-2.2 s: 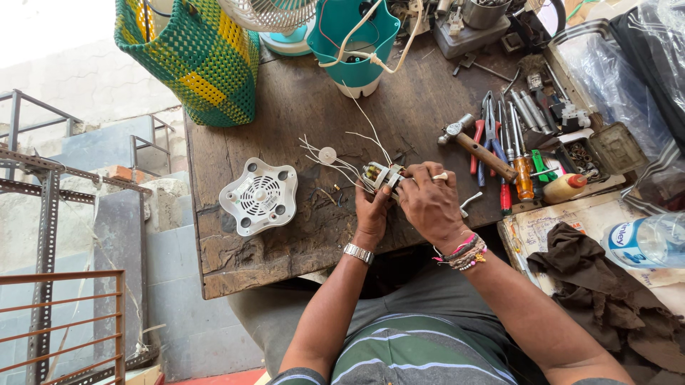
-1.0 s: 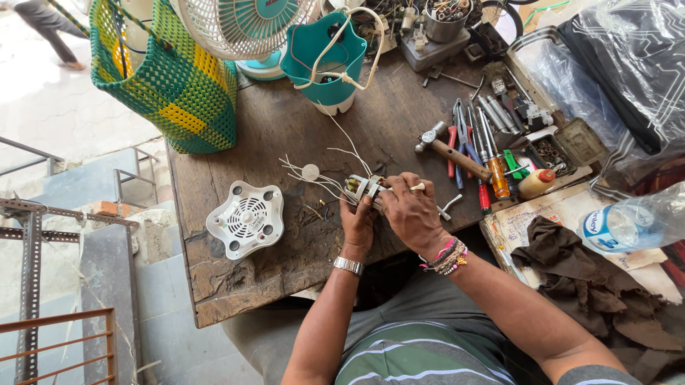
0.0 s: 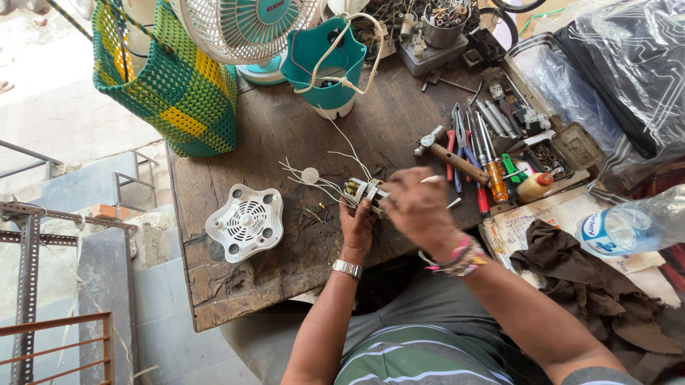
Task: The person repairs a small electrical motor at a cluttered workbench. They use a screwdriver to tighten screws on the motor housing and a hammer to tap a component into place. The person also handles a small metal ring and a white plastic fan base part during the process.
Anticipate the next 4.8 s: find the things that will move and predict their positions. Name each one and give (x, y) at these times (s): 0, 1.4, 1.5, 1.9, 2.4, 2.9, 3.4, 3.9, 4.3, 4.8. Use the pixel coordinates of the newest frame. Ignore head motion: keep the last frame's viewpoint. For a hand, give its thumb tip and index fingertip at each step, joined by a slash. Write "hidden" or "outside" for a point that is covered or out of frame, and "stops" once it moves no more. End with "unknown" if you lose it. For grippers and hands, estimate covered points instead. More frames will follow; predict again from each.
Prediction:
small electric motor with white wires: (366, 192) (375, 184) (369, 186) (369, 225) (368, 200) (370, 199) (368, 193) stops
metal T-handle socket wrench: (453, 204) (453, 204) (453, 204) (453, 204) (453, 204) (435, 223) (433, 207) (417, 202) (415, 205) (412, 214)
left hand: (366, 202)/(353, 187) (368, 190)/(358, 175) (365, 196)/(355, 178) (366, 233)/(355, 215) (364, 204)/(354, 187) (363, 204)/(354, 188) (343, 190)/(364, 180) (345, 188)/(369, 184) (346, 189)/(368, 185) (355, 194)/(365, 183)
right hand: (382, 199)/(383, 187) (462, 122)/(470, 92) (468, 98)/(479, 63) (473, 65)/(488, 15) (467, 173)/(483, 134) (445, 244)/(441, 231) (445, 212)/(449, 203) (429, 208)/(432, 201) (424, 209)/(428, 202) (419, 218)/(427, 192)

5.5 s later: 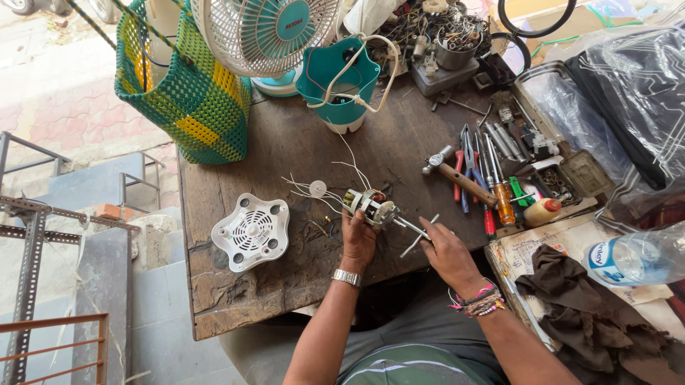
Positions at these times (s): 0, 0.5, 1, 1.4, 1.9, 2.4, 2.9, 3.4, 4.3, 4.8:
right hand: (422, 243)/(422, 219) (429, 234)/(452, 218) (419, 227)/(422, 241) (415, 253)/(427, 225) (427, 234)/(440, 226) (413, 231)/(421, 238) (421, 252)/(420, 219) (424, 233)/(439, 221) (420, 226)/(430, 214) (417, 234)/(420, 236)

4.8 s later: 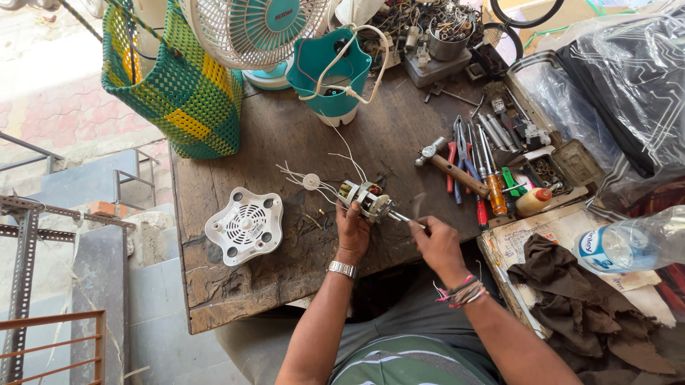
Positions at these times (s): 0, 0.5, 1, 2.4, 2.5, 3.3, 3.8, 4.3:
right hand: (413, 226)/(416, 228) (422, 233)/(418, 209) (417, 234)/(417, 206) (415, 228)/(415, 204) (409, 234)/(402, 218) (403, 226)/(410, 209) (416, 231)/(415, 206) (409, 221)/(412, 213)

